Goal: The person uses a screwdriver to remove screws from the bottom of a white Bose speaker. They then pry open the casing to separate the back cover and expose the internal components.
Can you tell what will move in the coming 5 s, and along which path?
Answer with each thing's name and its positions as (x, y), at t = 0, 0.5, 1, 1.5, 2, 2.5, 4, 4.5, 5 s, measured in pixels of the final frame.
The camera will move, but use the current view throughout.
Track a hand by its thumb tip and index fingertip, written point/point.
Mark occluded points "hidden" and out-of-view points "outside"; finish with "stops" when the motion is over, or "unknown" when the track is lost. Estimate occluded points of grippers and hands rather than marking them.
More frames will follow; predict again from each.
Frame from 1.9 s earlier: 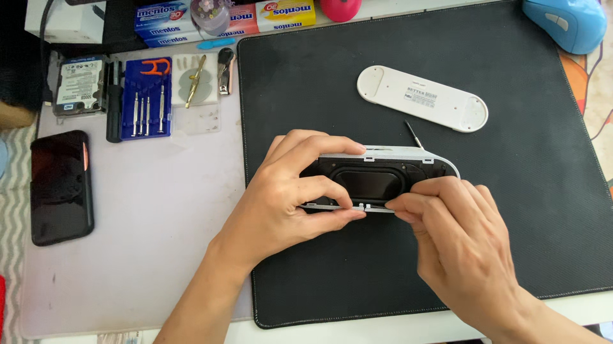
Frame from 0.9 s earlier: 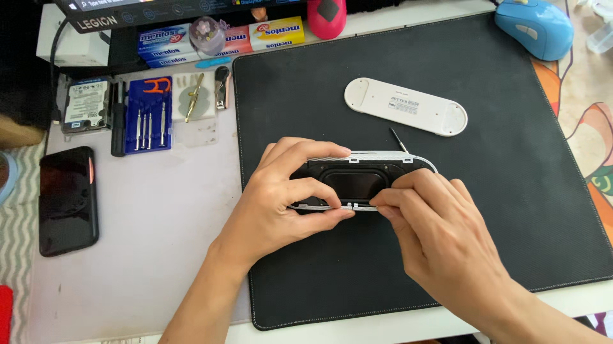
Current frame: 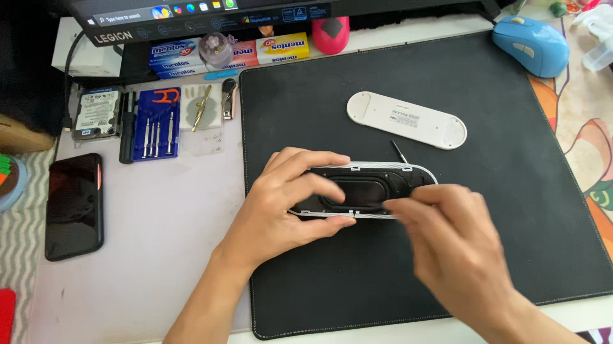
small silver screwdriver: (381, 204) (417, 184) (399, 192) (391, 190) hidden hidden (410, 156) (396, 188) (372, 178)
left hand: (351, 215)/(337, 208) (344, 211)/(318, 137) (355, 229)/(336, 160) (350, 235)/(344, 155) (344, 227)/(347, 164) stops
right hand: (405, 216)/(389, 207) (408, 180)/(408, 180) (394, 190)/(389, 180) (383, 188)/(377, 180) (378, 189)/(369, 179) (385, 178)/(376, 180) (427, 157)/(425, 167) (383, 183)/(376, 177) (377, 185)/(369, 172)

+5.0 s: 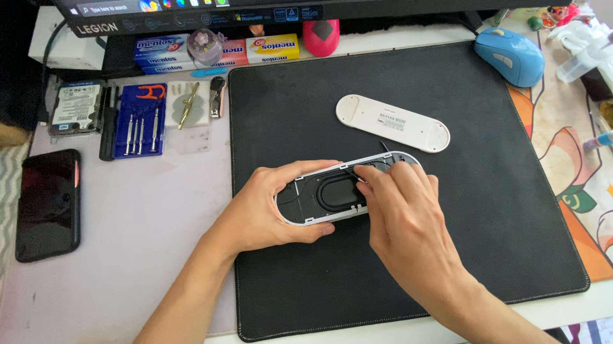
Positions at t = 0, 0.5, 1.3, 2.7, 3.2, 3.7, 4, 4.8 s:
white speaker body: (347, 189) (347, 191) (347, 186) (352, 189) (351, 190) (345, 174) (354, 188) (360, 188)
small silver screwdriver: (360, 179) (341, 184) (310, 194) (477, 133) hidden hidden hidden (460, 185)
left hand: (331, 230)/(339, 166) (329, 231)/(339, 165) (325, 231)/(335, 163) (340, 230)/(334, 168) (332, 244)/(323, 156) (305, 182)/(297, 144) (323, 219)/(315, 151) (319, 206)/(312, 175)
right hand: (366, 185)/(358, 172) (375, 167)/(362, 172) (320, 206)/(313, 192) (477, 108)/(440, 145) (391, 218)/(384, 185) (397, 176)/(396, 128) (406, 153)/(401, 167) (427, 200)/(428, 143)

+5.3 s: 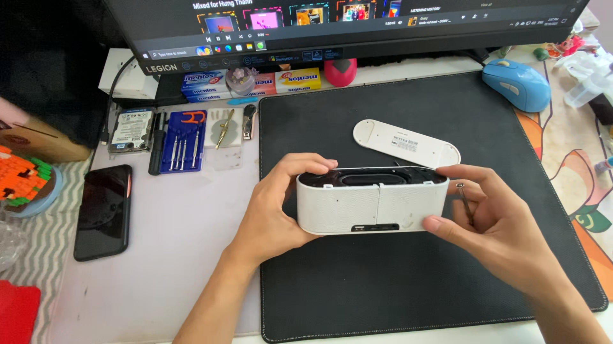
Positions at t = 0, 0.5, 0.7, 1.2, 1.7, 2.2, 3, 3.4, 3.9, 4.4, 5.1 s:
white speaker body: (373, 200) (359, 191) (355, 192) (354, 194) (363, 194) (360, 193) (359, 197) (359, 195) (361, 194) (361, 192) (353, 198)
small silver screwdriver: (466, 204) (441, 191) (434, 192) (441, 168) (440, 185) (420, 192) (403, 175) (440, 195) (438, 204) (415, 187) (385, 211)
white oval cover with round hole: hidden hidden (357, 215) (357, 215) (366, 215) (366, 215) (363, 218) (365, 215) (369, 215) (374, 219) (356, 222)
left hand: (338, 221)/(326, 172) (338, 218)/(315, 172) (337, 226)/(318, 179) (333, 226)/(319, 183) (363, 239)/(355, 202) (362, 224)/(363, 217) (363, 228)/(364, 219) (363, 225)/(364, 218) (364, 221)/(365, 217) (365, 218)/(365, 218) (339, 242)/(336, 180)
right hand: (431, 223)/(434, 170) (416, 204)/(419, 162) (417, 192)/(408, 168) (429, 192)/(424, 171) (450, 178)/(436, 181) (413, 190)/(415, 192) (395, 165)/(406, 179) (426, 193)/(431, 198) (431, 201)/(437, 203) (405, 186)/(417, 193) (369, 210)/(378, 205)

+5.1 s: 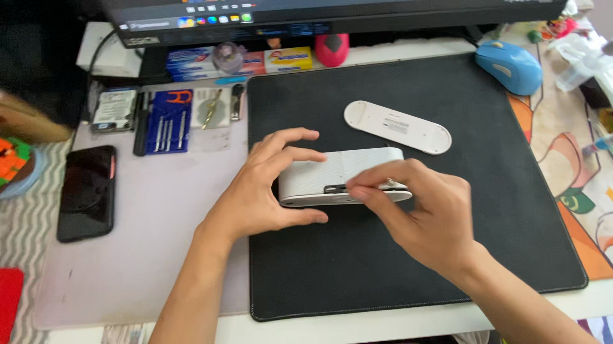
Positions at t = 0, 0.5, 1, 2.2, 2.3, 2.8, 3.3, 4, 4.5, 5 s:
white speaker body: (342, 176) (334, 179) (329, 188) (343, 179) stops
small silver screwdriver: (374, 187) (325, 193) (303, 172) hidden hidden (494, 157) hidden hidden (467, 152) (402, 219)
white oval cover with label: (397, 127) (397, 127) (397, 127) (397, 127) (397, 127) (397, 127) (403, 125) (459, 126) (451, 122) (460, 130)
white oval cover with round hole: (345, 200) (330, 202) (332, 207) (368, 251) (405, 226) (494, 119) stops
left hand: (327, 220)/(325, 158) (322, 219)/(318, 165) (322, 221)/(315, 166) (301, 167)/(317, 165) (308, 169)/(319, 164) (317, 179)/(316, 161) (314, 179)/(314, 161) (316, 178)/(315, 160) (314, 179)/(312, 162) (314, 184)/(312, 165)
right hand: (358, 187)/(366, 181) (311, 193)/(317, 192) (295, 174)/(306, 174) (422, 256)/(415, 256) (466, 238)/(476, 237) (483, 153)/(498, 153) (422, 151)/(428, 120) (465, 153)/(478, 138) (446, 147)/(472, 148) (388, 222)/(398, 206)

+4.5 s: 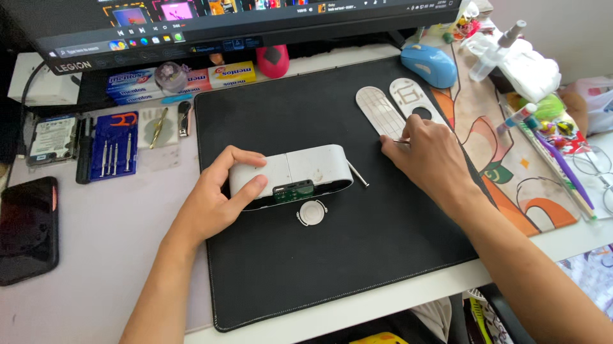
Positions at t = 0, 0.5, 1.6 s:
small silver screwdriver: (402, 142) (347, 208) (431, 120)
round white button: (311, 212) (311, 212) (412, 120)
left hand: (263, 182)/(260, 167) (263, 187)/(260, 169) (278, 212)/(270, 155)
right hand: (384, 141)/(407, 139) (336, 213)/(342, 197) (409, 122)/(425, 103)

